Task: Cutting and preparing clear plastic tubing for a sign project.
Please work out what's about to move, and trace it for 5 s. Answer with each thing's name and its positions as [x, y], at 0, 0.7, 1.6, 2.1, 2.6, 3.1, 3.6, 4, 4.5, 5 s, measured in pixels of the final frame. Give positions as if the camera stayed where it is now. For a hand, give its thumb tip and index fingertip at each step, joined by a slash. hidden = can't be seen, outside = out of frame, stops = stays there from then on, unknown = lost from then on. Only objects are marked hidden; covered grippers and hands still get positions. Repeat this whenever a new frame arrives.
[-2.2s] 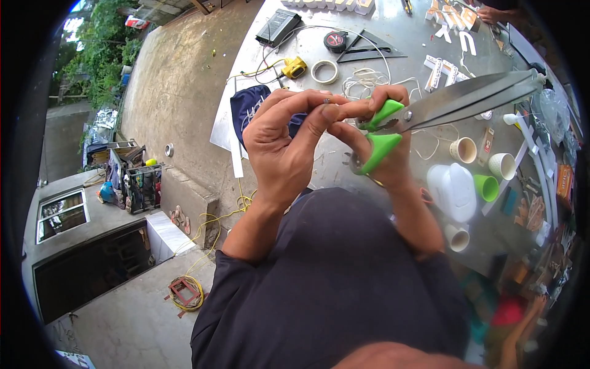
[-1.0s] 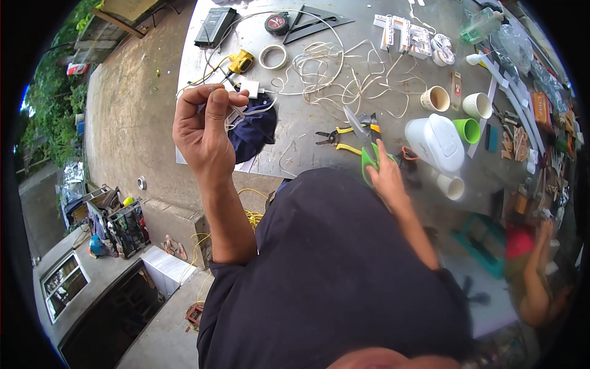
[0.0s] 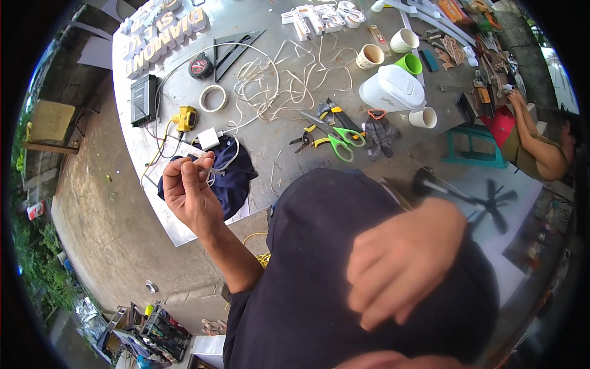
short length of clear tubing: [210, 171] [205, 178] [226, 137] [190, 142] [176, 143] [176, 150] [154, 161] [151, 156] [222, 69] [266, 32]
left hand: [185, 165]/[186, 161] [173, 170]/[177, 165] [233, 140]/[221, 136] [170, 139]/[171, 138] [153, 145]/[151, 138] [140, 149]/[140, 143] [116, 163]/[113, 156] [98, 169]/[102, 156] [111, 44]/[124, 19] outside
right hand: [393, 310]/[381, 304] [468, 332]/[409, 333] [255, 171]/[239, 127] [213, 148]/[186, 128] [200, 148]/[178, 131] [199, 157]/[190, 150] [194, 162]/[193, 152] [199, 163]/[200, 157] [271, 110]/[244, 99] [319, 90]/[303, 90]

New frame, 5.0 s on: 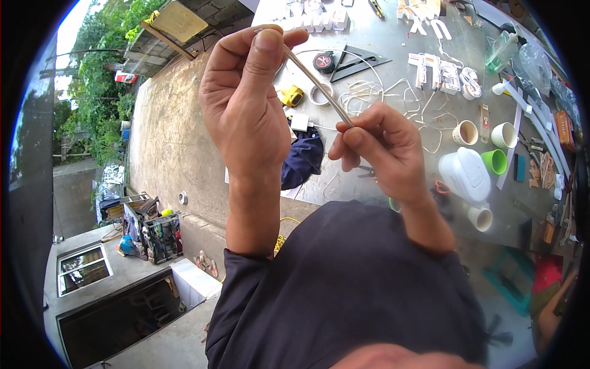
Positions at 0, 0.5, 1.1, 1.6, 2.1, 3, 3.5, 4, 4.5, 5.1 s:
short length of clear tubing: [318, 86] [316, 88] [307, 88] [340, 123] [336, 143] [301, 119] [335, 101] [330, 84] [340, 91] [337, 101]
left hand: [258, 43]/[268, 29] [232, 42]/[246, 30] [232, 47]/[241, 37] [288, 93]/[287, 86] [256, 129]/[260, 119] [192, 109]/[207, 81] [321, 89]/[316, 82] [321, 71]/[311, 64] [333, 80]/[324, 70] [329, 90]/[328, 86]
right hand: [351, 136]/[342, 131] [363, 140]/[362, 131] [364, 140]/[362, 138] [380, 156]/[381, 148] [392, 163]/[399, 153] [374, 160]/[381, 149] [355, 133]/[353, 72] [341, 101]/[334, 84] [353, 107]/[345, 94] [358, 111]/[355, 108]

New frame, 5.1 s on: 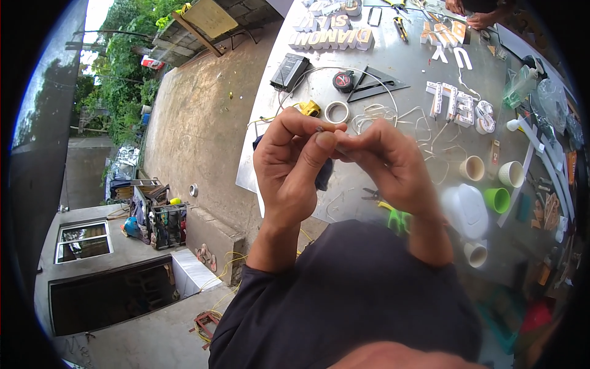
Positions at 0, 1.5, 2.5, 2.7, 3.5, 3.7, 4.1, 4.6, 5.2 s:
short length of clear tubing: [335, 140] [337, 138] [330, 139] [331, 139] [314, 137] [309, 139] [302, 139] [295, 136] [287, 135]
left hand: [325, 134]/[325, 129] [319, 118]/[318, 112] [302, 113]/[303, 111] [300, 112]/[302, 110] [261, 111]/[266, 103] [251, 116]/[258, 105] [237, 123]/[244, 106] [213, 130]/[221, 114] [214, 133]/[217, 114]
right hand: [356, 149]/[352, 146] [342, 151]/[345, 142] [345, 161]/[347, 158] [345, 160]/[348, 158] [343, 164]/[347, 160] [345, 167]/[346, 165] [346, 166]/[346, 160] [351, 160]/[353, 155] [354, 156]/[355, 152]

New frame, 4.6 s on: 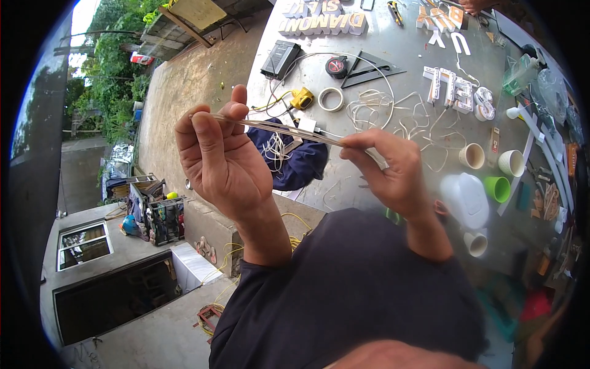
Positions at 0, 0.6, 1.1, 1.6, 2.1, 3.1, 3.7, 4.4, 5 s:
green-handled scissors: [393, 215] [393, 215] [393, 215] [393, 215] [393, 215] [393, 215] [393, 215] [393, 215] [397, 195]
short length of clear tubing: [284, 129] [275, 128] [277, 138] [315, 165] [316, 183] [308, 187] [296, 200] [312, 217] [315, 175]
left hand: [193, 129]/[200, 111] [195, 132]/[196, 112] [208, 136]/[211, 125] [305, 163]/[286, 136] [315, 187]/[318, 181] [311, 194]/[313, 188] [310, 205]/[326, 188] [306, 219]/[314, 217] [303, 190]/[315, 172]
right hand: [347, 152]/[349, 146] [350, 147]/[351, 142] [355, 147]/[355, 140] [337, 168]/[343, 167] [321, 181]/[328, 180] [315, 187]/[322, 184] [289, 201]/[294, 194] [292, 253]/[284, 244] [395, 213]/[406, 205]

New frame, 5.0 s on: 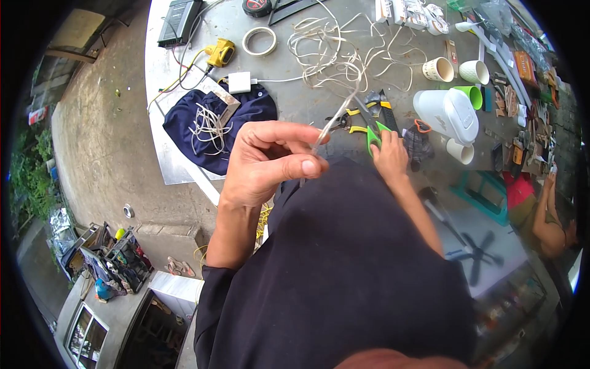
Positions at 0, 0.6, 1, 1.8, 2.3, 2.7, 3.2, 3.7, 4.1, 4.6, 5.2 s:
green-handled scissors: [372, 127] [386, 141] [411, 199] [388, 206] [377, 205] [375, 199] [375, 193] [376, 179] [380, 183] [403, 157] [381, 126]
short length of clear tubing: [323, 138] [325, 140] [324, 153] [337, 184] [342, 193] [340, 186] [339, 182] [329, 183] [332, 186] [326, 177] [351, 162]
left hand: [314, 168]/[320, 134] [316, 170]/[320, 132] [317, 172]/[323, 135] [330, 202]/[344, 162] [333, 215]/[350, 174] [332, 211]/[348, 169] [336, 203]/[350, 165] [344, 174]/[353, 151] [352, 173]/[361, 152] [345, 166]/[347, 143] [351, 168]/[338, 152]
right hand: [374, 147]/[383, 135] [387, 156]/[389, 136] [426, 264]/[408, 188] [415, 275]/[385, 197] [405, 279]/[372, 194] [398, 273]/[370, 185] [397, 263]/[369, 184] [390, 228]/[371, 177] [392, 224]/[375, 178] [395, 192]/[392, 156] [360, 159]/[367, 122]

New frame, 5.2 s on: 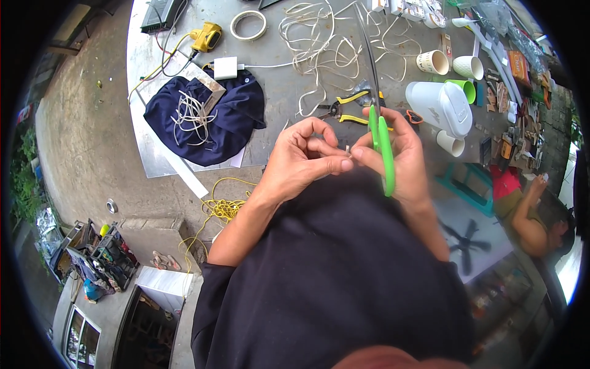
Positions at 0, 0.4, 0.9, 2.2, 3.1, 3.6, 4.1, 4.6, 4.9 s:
green-handled scissors: [378, 115] [395, 112] [382, 113] [386, 109] [452, 87] [445, 72] [474, 84] [435, 83] [440, 114]
short length of clear tubing: [347, 152] [337, 168] [333, 166] hidden [413, 135] [406, 106] [425, 109] [401, 111] [400, 122]
long tangled clear tubing: [332, 51] [332, 51] [332, 51] [332, 51] [371, 50] [355, 54] [351, 58] [369, 47] [368, 52]
left hand: [347, 159]/[333, 142] [257, 116]/[254, 109] [200, 113]/[198, 110] [305, 95]/[302, 92] [423, 65]/[400, 90] [361, 75]/[341, 78] [281, 64]/[272, 74] outside [325, 9]/[334, 21]
right hand: [357, 150]/[364, 111] [368, 150]/[377, 108] [361, 149]/[368, 111] [375, 137]/[389, 112] [431, 117]/[430, 64] [428, 94]/[426, 59] [449, 99]/[449, 68] [415, 105]/[417, 75] [418, 134]/[427, 102]

